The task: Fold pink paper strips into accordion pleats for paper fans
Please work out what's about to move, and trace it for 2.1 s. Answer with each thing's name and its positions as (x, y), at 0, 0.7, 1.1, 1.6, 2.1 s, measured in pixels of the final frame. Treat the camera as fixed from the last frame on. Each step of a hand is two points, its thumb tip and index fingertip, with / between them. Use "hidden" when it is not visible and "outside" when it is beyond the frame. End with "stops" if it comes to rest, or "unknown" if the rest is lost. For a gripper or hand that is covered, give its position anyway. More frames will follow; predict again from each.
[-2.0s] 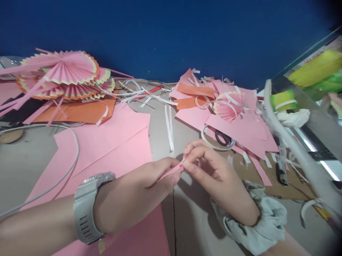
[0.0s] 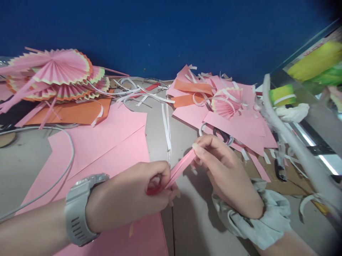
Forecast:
pink paper strip with pleats: (170, 176) (170, 169) (175, 168) (184, 162) (186, 162)
left hand: (171, 190)/(158, 190) (163, 181)/(153, 191) (166, 184)/(160, 197) (170, 184)/(167, 203) (174, 190)/(161, 191)
right hand: (194, 147)/(199, 155) (196, 143)/(200, 152) (201, 139)/(205, 149) (210, 131)/(213, 141) (210, 131)/(214, 139)

